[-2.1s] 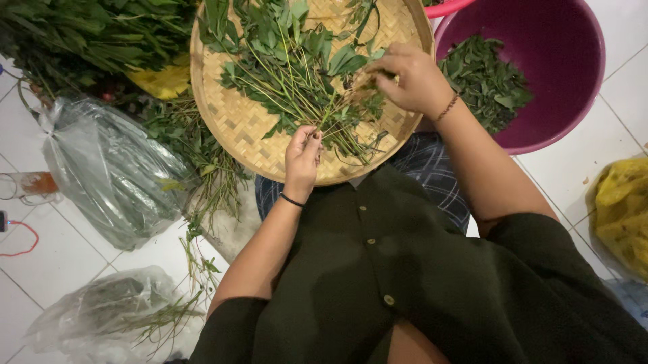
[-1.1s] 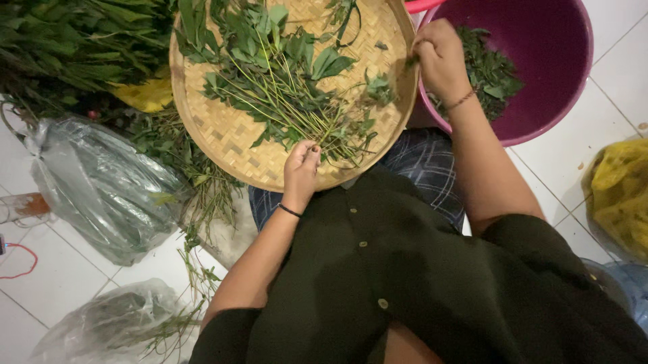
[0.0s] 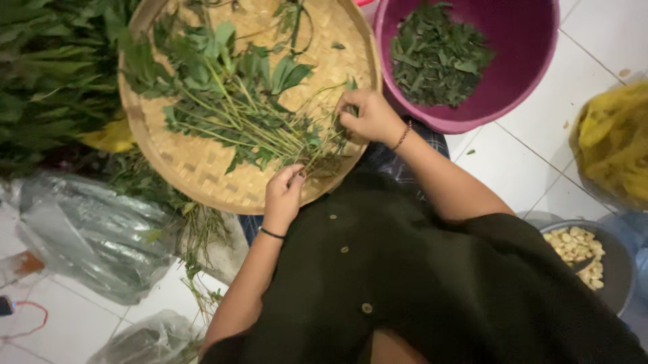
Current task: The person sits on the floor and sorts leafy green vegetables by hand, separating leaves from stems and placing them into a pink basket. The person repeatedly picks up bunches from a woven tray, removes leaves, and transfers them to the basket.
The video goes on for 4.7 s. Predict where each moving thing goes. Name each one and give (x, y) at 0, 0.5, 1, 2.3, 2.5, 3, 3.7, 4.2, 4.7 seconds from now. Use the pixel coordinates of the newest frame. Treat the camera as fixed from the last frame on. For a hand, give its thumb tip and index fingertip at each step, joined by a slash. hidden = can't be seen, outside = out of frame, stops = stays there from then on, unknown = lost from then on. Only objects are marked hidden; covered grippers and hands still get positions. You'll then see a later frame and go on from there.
purple plastic basin: (466, 45) (466, 45) (466, 45) (466, 45) (466, 45) (466, 45) (466, 45) (472, 34) outside
thin leafy sprig: (324, 140) (333, 145) (337, 128) (341, 127) (345, 138) (321, 142) (322, 136) (309, 123) (307, 111)
left hand: (301, 174)/(303, 168) (307, 179)/(308, 173) (309, 167)/(312, 157) (312, 161)/(315, 152) (316, 173)/(318, 164) (295, 183)/(296, 177) (293, 179)/(295, 173) (295, 173)/(292, 162) (296, 158)/(294, 151)
right hand: (345, 116)/(341, 111) (356, 122)/(354, 119) (363, 105)/(364, 100) (375, 112)/(374, 104) (379, 117)/(380, 110) (457, 64)/(463, 68) (456, 77)/(460, 55) (408, 125)/(397, 94) (477, 61)/(484, 37)

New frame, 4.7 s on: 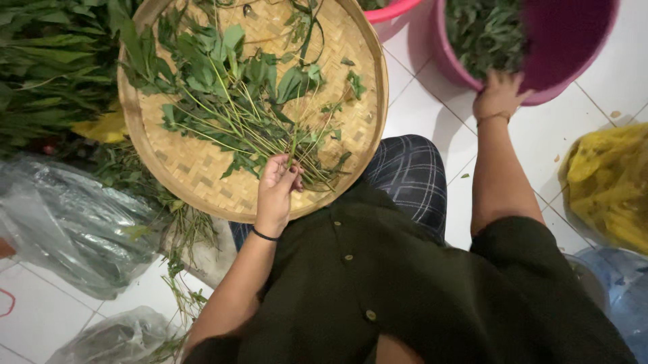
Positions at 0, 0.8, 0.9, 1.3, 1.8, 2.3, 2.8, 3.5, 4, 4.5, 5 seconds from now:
purple plastic basin: (526, 35) (551, 6) (551, 6) (551, 6) (551, 6) (551, 6) (578, 6) outside outside outside hidden
pink plastic colander basket: (387, 7) outside outside outside (486, 82) (476, 84) (396, 53) (418, 53) (524, 97) (470, 74) (478, 85)
thin leafy sprig: (309, 121) (293, 124) (295, 124) (289, 123) hidden hidden hidden hidden (373, 66) (347, 76) (341, 111)
left hand: (294, 167)/(292, 160) (282, 172)/(280, 160) (283, 173)/(280, 163) (279, 160)/(274, 155) (327, 116)/(336, 107) (318, 117)/(315, 86) (256, 130)/(247, 89) (280, 132)/(271, 91) (394, 96)/(385, 64) (330, 108)/(331, 100) (315, 141)/(315, 132)
right hand: (479, 88)/(487, 65) outside/(401, 1) outside (506, 10)/(499, 7) (490, 189)/(473, 186) (506, 205)/(510, 195) (530, 55)/(528, 73) (471, 77)/(476, 57) (566, 179)/(583, 141) (474, 136)/(490, 144) (390, 100)/(393, 93)

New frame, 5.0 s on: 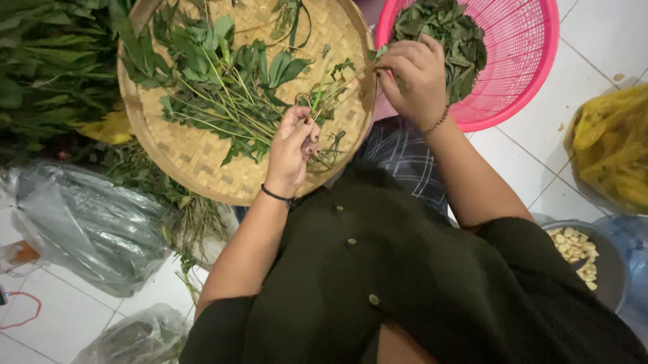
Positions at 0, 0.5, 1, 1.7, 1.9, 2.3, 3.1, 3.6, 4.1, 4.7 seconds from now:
thin leafy sprig: (332, 89) (346, 109) (326, 104) (356, 122) (340, 129) (325, 114) (330, 129) (320, 130) (326, 156) (319, 130)
left hand: (310, 121)/(310, 113) (328, 142)/(329, 134) (308, 133)/(308, 128) (339, 149)/(341, 143) (319, 151)/(319, 148) (306, 137)/(306, 135) (309, 144)/(314, 133) (313, 141)/(321, 150) (295, 158)/(295, 167) (314, 151)/(320, 157)
right hand: (379, 72)/(381, 64) (384, 70)/(386, 70) (381, 87)/(382, 82) (417, 48)/(411, 39) (464, 29)/(460, 5) (354, 108)/(349, 97) (349, 112)/(354, 111) (335, 165)/(336, 159) (351, 93)/(346, 85) (324, 88)/(323, 81)

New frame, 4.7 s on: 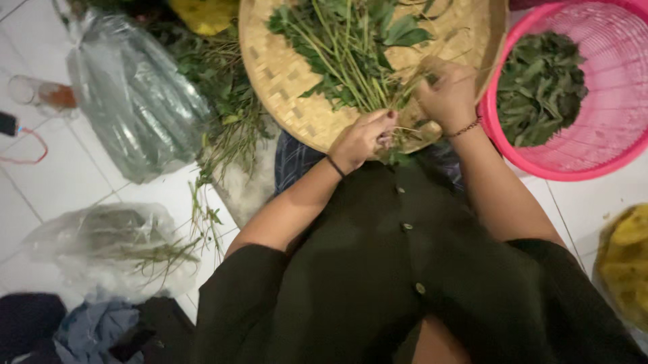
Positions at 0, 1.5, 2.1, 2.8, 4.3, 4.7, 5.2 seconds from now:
thin leafy sprig: (403, 111) (419, 100) (408, 106) (411, 93) hidden hidden hidden
long branching leafy stalk: hidden hidden hidden hidden (312, 39) (294, 12) (367, 28)
left hand: (390, 128)/(391, 137) (416, 124)/(420, 120) (394, 117)/(397, 124) (412, 111)/(416, 112) (349, 91)/(341, 95) (296, 76)/(296, 71) (356, 95)/(352, 96)
right hand: (427, 74)/(430, 67) (454, 69)/(453, 66) (487, 58)/(476, 63) (434, 104)/(436, 102) (474, 101)/(490, 76) (481, 101)/(493, 77) (436, 81)/(435, 57)

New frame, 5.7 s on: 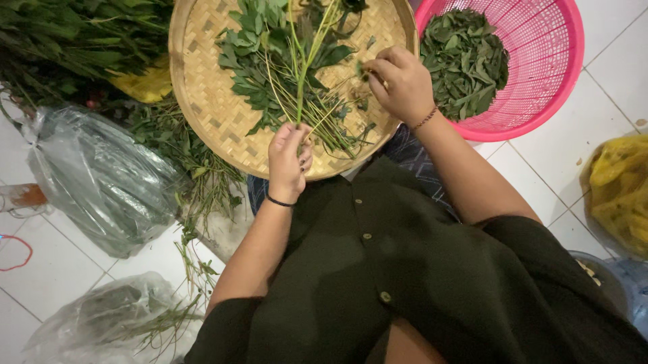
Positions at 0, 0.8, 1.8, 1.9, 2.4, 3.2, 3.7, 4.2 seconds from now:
long branching leafy stalk: (306, 66) (333, 84) (336, 90) (335, 88) (342, 78) (329, 77) (305, 78) (314, 80)
left hand: (302, 128)/(305, 130) (307, 141)/(313, 141) (307, 146)/(308, 131) (306, 145)/(308, 131) (317, 132)/(319, 118) (311, 138)/(311, 129) (302, 141)/(300, 132) (303, 144)/(302, 134)
right hand: (370, 74)/(368, 68) (440, 25)/(436, 36) (371, 66)/(362, 58) (373, 66)/(368, 61) (364, 20)/(367, 26) (370, 87)/(363, 62) (376, 83)/(375, 78) (433, 20)/(426, 30)

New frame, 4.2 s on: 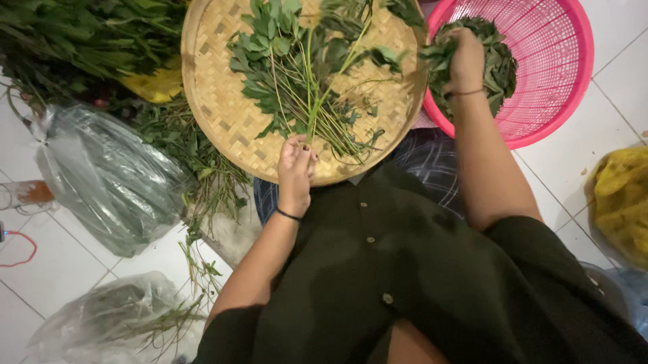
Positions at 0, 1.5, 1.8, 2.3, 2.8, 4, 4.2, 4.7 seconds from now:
long branching leafy stalk: (324, 86) (329, 101) (330, 100) (333, 103) (333, 105) (339, 109) stops
left hand: (311, 148)/(310, 139) (309, 159)/(308, 151) (308, 152)/(306, 146) (307, 145)/(308, 137) (311, 149)/(311, 142) (322, 150)/(322, 145) (322, 151)/(321, 146) (316, 156)/(316, 150)
right hand: (445, 29)/(437, 39) (489, 12)/(482, 27) (515, 38)/(507, 58) (527, 56)/(514, 65) (434, 65)/(427, 52) (370, 106)/(359, 94) (369, 109)/(370, 100) (397, 68)/(399, 73)

